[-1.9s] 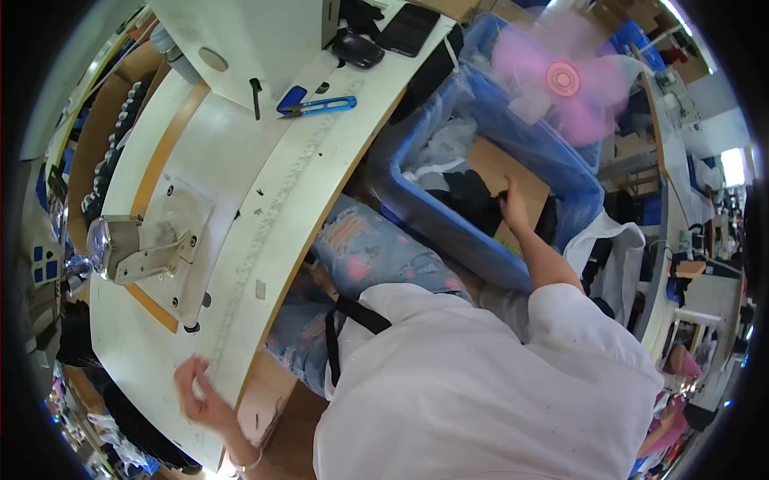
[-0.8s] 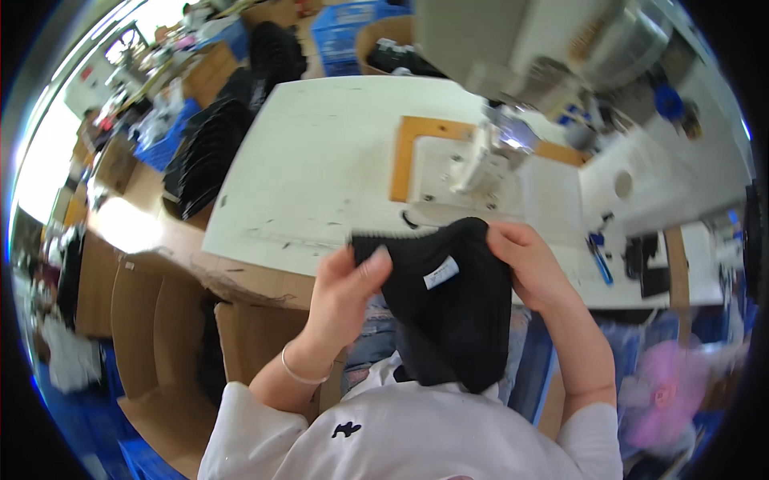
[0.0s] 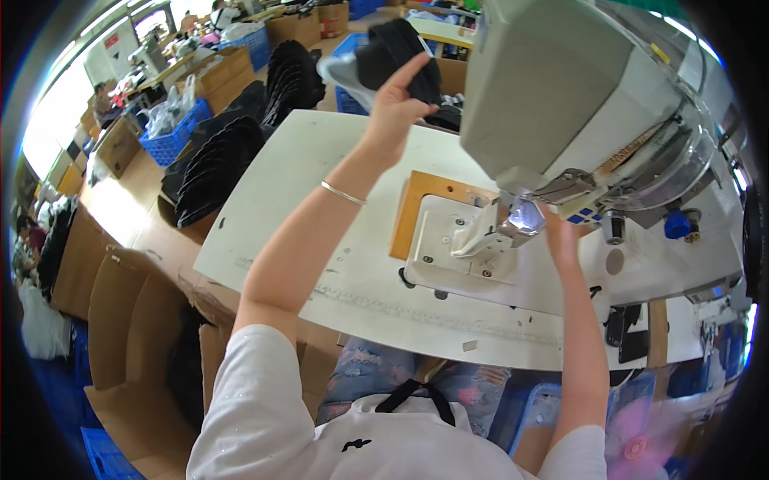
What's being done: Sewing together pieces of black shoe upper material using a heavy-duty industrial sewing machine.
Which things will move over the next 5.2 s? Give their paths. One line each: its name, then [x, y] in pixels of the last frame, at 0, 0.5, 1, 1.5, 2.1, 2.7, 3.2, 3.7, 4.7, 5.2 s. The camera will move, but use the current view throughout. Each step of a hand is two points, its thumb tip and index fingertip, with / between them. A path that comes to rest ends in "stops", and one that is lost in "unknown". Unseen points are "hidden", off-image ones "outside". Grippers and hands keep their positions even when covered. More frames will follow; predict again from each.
black fabric piece with white label: [394, 62] [452, 136] [485, 187] [490, 195] [496, 198] [488, 194] [488, 194] [478, 194] [484, 195] [462, 201]
stack of black shoe uppers: [219, 166] [219, 166] [219, 166] [221, 160] [238, 151] [211, 138] [185, 70] [266, 71] [270, 172] [256, 149]
left hand: [431, 108]/[430, 57] [465, 183]/[469, 162] [275, 131]/[258, 110] [227, 171]/[231, 163] [249, 156]/[239, 136] [184, 140]/[180, 130] [152, 48]/[138, 48] [150, 77]/[158, 75] [279, 258]/[277, 210] [225, 201]/[240, 167]
right hand: [541, 211]/[543, 203] [514, 202]/[515, 198] [535, 219]/[537, 215] [530, 229]/[532, 221] [527, 233]/[525, 229] [523, 225]/[523, 226] [527, 228]/[529, 220] [518, 232]/[525, 221] [519, 230]/[525, 223] [524, 230]/[529, 211]

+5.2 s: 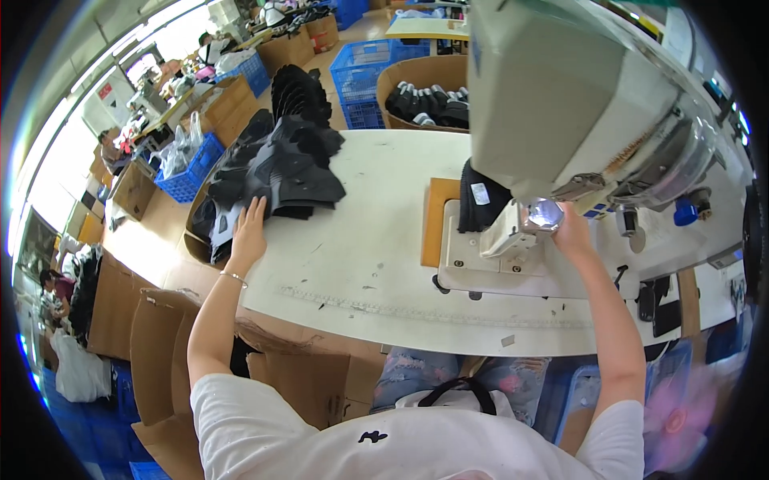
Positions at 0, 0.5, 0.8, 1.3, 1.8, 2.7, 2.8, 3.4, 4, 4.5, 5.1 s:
black fabric piece with white label: [483, 199] [498, 203] [509, 206] [531, 211] [542, 224] [506, 200] [505, 200] [512, 207] [533, 213] [537, 218] [533, 210]
black and gray shoe upper panel: hidden hidden hidden hidden hidden hidden hidden [309, 157] [359, 255] [441, 286] [441, 256]
left hand: [253, 233]/[262, 198] [474, 196]/[479, 185] [471, 190]/[471, 183] [487, 197]/[493, 191] [497, 207]/[504, 204] [440, 210]/[444, 177] [412, 202]/[415, 168] [295, 205]/[304, 185] [411, 243]/[395, 219] [470, 197]/[455, 195] [449, 159]/[445, 144]
right hand: [546, 218]/[549, 199] [534, 180]/[531, 173] [551, 200]/[550, 196] [558, 207]/[560, 208] [556, 250]/[552, 242] [553, 255]/[544, 242] [553, 254]/[544, 242] [546, 257]/[542, 245] [543, 254]/[540, 247] stops

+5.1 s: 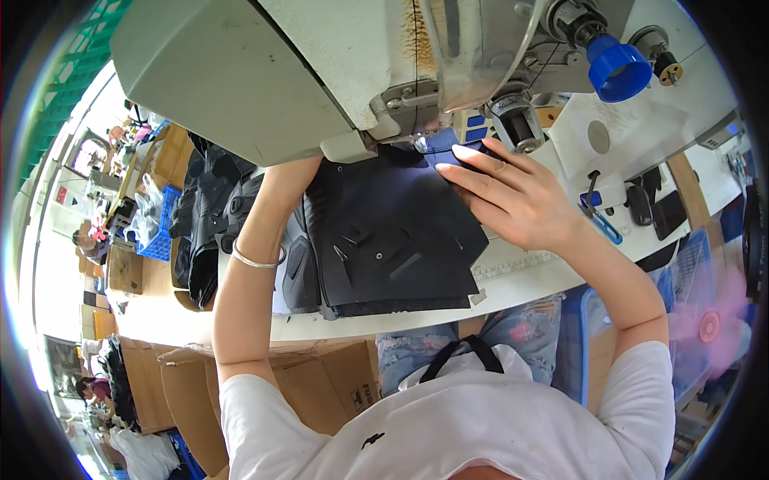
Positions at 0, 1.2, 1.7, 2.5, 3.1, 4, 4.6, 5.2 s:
black fabric piece with white label: [442, 149] [451, 157] [452, 156] [455, 151] [453, 151] [473, 155] stops
black and gray shoe upper panel: [367, 234] [368, 231] [367, 230] [372, 230] [348, 207] [345, 201] [348, 193] [345, 201]
left hand: [333, 133]/[328, 119] [342, 130]/[341, 116] [343, 131]/[341, 114] [350, 153]/[342, 132] [417, 237]/[424, 212] [409, 239]/[419, 221] [406, 242]/[420, 214] [423, 240]/[431, 217]
right hand: [473, 203]/[470, 193] [474, 202]/[469, 194] [471, 203]/[470, 197] [475, 200]/[470, 192] [475, 200]/[467, 189] [471, 205]/[468, 195] [480, 217]/[466, 200] [482, 213]/[469, 197]

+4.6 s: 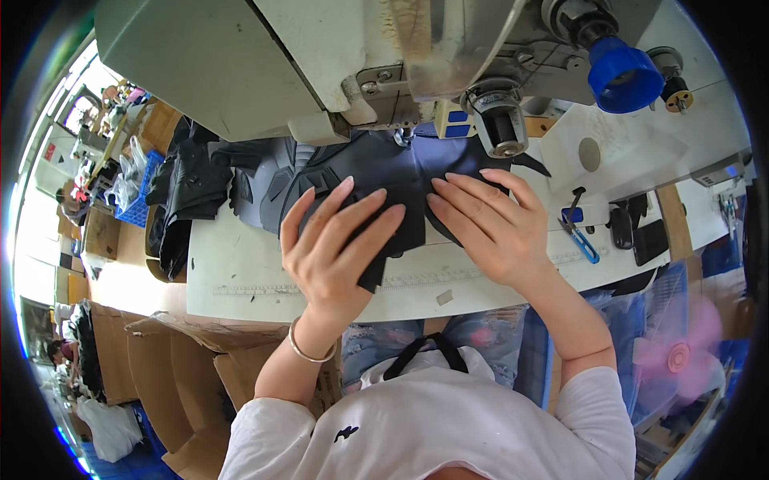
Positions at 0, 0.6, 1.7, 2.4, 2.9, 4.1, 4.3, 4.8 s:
black fabric piece with white label: [457, 161] [458, 159] [454, 163] [453, 160] [449, 153] [439, 142] [439, 146] [437, 148]
black and gray shoe upper panel: [322, 178] [318, 185] [321, 173] [319, 168] [316, 164] [296, 163] stops
left hand: [376, 234]/[393, 207] [393, 235]/[404, 211] [400, 227]/[410, 207] [398, 219]/[409, 208] [399, 207]/[403, 198] [396, 176]/[403, 164] [393, 181]/[396, 164] [401, 185]/[403, 174]
right hand: [455, 218]/[443, 199] [458, 214]/[447, 197] [444, 228]/[440, 223] [446, 225]/[442, 217] [444, 214]/[444, 209] [447, 189]/[439, 175] stops

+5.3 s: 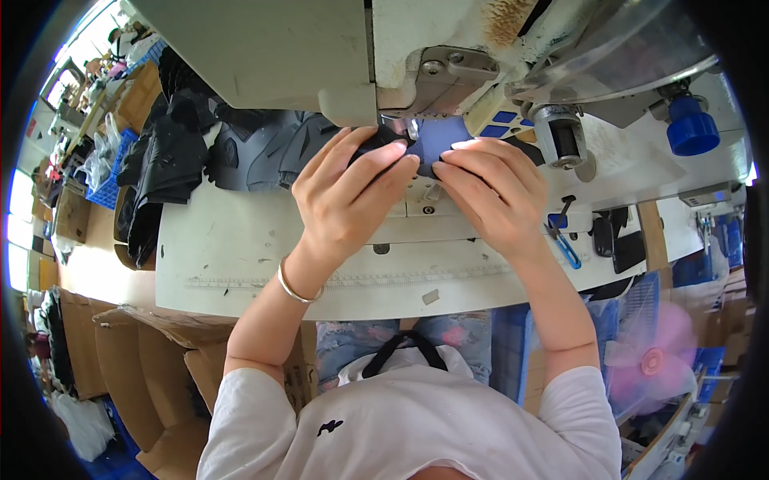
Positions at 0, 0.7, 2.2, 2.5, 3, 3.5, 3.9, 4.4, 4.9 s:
left hand: [399, 166]/[406, 158] [398, 150]/[395, 142] unknown
right hand: [451, 181]/[444, 167] [436, 162]/[440, 143] [410, 268]/[399, 266] [404, 325]/[449, 319] unknown

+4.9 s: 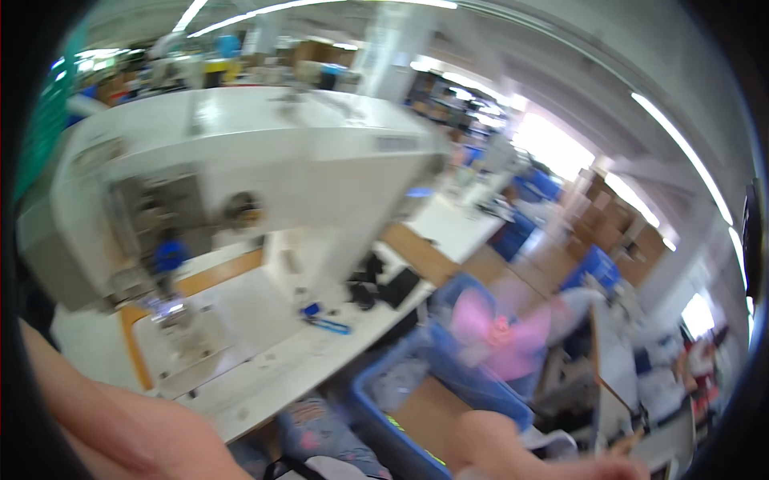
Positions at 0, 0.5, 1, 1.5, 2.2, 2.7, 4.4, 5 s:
left hand: [160, 379]/[98, 312] [245, 357]/[192, 288] [217, 359]/[172, 296] [208, 360]/[167, 302] [197, 365]/[163, 312] [187, 363]/[160, 315] [206, 347]/[198, 315] [348, 395]/[352, 370]

